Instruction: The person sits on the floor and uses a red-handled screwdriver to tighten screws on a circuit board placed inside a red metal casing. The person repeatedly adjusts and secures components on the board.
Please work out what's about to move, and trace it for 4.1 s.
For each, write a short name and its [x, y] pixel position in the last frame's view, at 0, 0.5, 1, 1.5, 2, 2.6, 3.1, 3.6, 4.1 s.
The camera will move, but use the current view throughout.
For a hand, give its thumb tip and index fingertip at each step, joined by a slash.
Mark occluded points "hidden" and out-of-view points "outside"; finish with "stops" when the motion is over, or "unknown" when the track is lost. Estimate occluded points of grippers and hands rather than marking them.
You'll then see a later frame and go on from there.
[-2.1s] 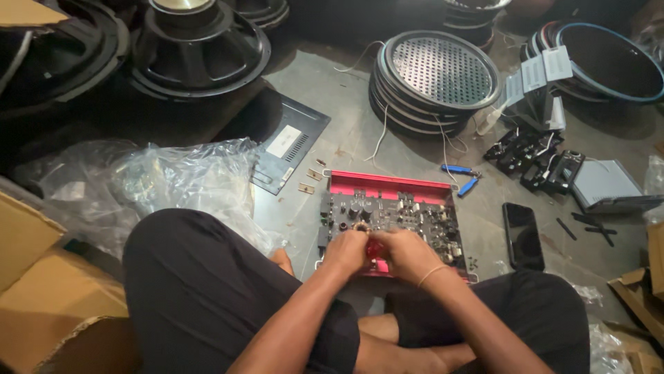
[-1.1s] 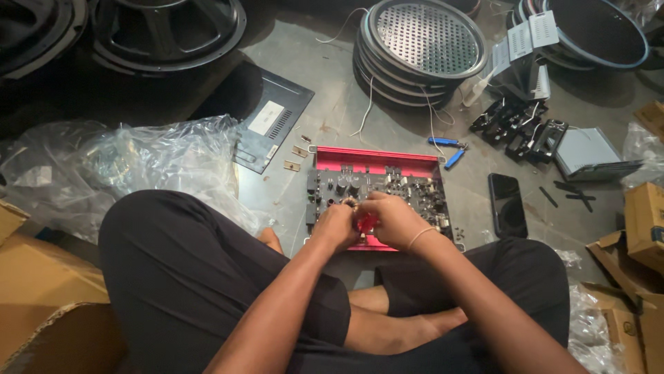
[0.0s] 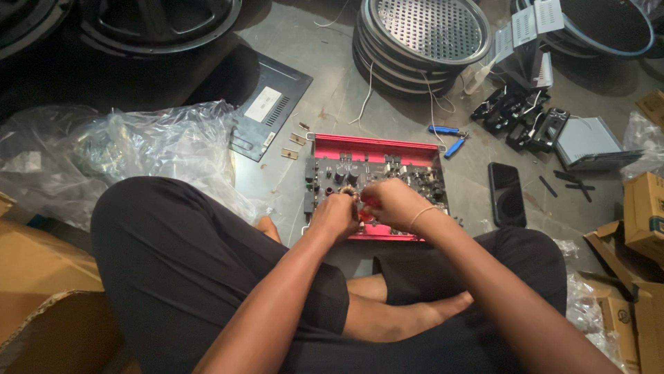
red-handled screwdriver: [368, 208] [362, 214] [363, 215] [365, 210] [361, 210] [356, 214] hidden hidden hidden
left hand: [356, 219]/[352, 213] [355, 223]/[350, 213] [353, 225]/[351, 217] [360, 225]/[352, 217] [358, 223]/[351, 215] [356, 217]/[353, 210] [323, 174]/[307, 187] [324, 180]/[308, 188] [328, 183]/[311, 189]
right hand: [368, 210]/[364, 201] [365, 217]/[358, 212] [365, 219]/[353, 204] [359, 219]/[359, 207] [361, 219]/[362, 198] [364, 214]/[360, 202] [366, 225]/[371, 218] [363, 222]/[366, 216] [366, 230]/[367, 204]

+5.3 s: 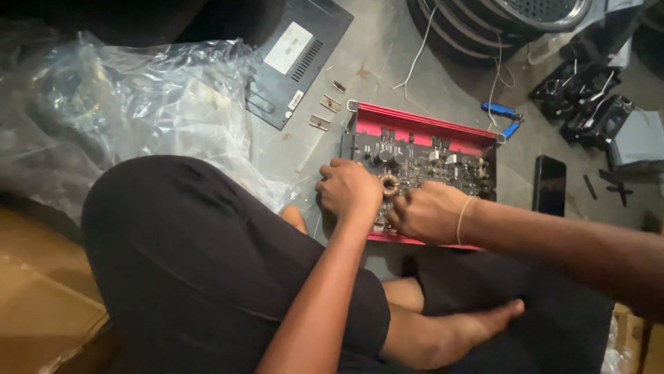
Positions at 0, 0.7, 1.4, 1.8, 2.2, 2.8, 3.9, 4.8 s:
red-handled screwdriver: hidden [405, 221] [409, 230] [403, 220] [408, 220] [415, 221] [426, 240] [402, 216]
left hand: [363, 169]/[334, 170] [361, 172]/[333, 171] [359, 170]/[333, 170] [359, 173]/[333, 170] [353, 168]/[333, 168] [344, 160]/[331, 162] [359, 167]/[337, 168] [350, 159]/[346, 162]
right hand: [406, 224]/[407, 214] [409, 235]/[418, 228] [398, 221]/[409, 222] [400, 227]/[404, 208] [408, 225]/[407, 216] [394, 207]/[407, 217] [397, 216]/[409, 224] [399, 225]/[411, 210]

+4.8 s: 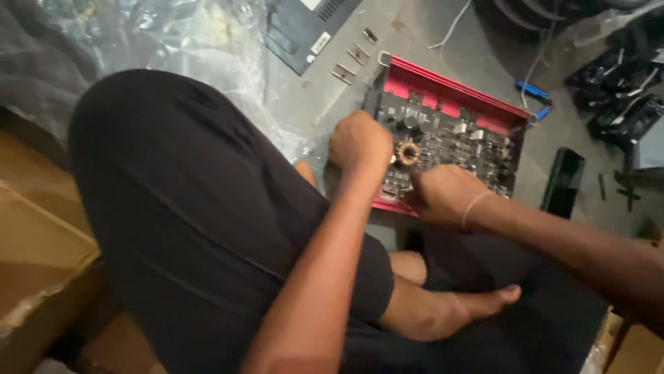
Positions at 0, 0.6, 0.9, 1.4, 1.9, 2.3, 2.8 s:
red-handled screwdriver: [414, 193] [414, 183] [416, 175] [410, 195] [416, 229] [412, 183] [407, 194]
left hand: [371, 123]/[365, 126] [398, 170]/[400, 166] [394, 183]/[398, 176] [390, 174]/[395, 166] [390, 171]/[396, 167] [393, 170]/[397, 167] [394, 177]/[397, 173]
right hand: [409, 202]/[423, 189] [403, 185]/[414, 160] [407, 185]/[416, 160] [413, 198]/[418, 181] [403, 185]/[418, 191] [411, 189]/[417, 178] [397, 190]/[407, 183]

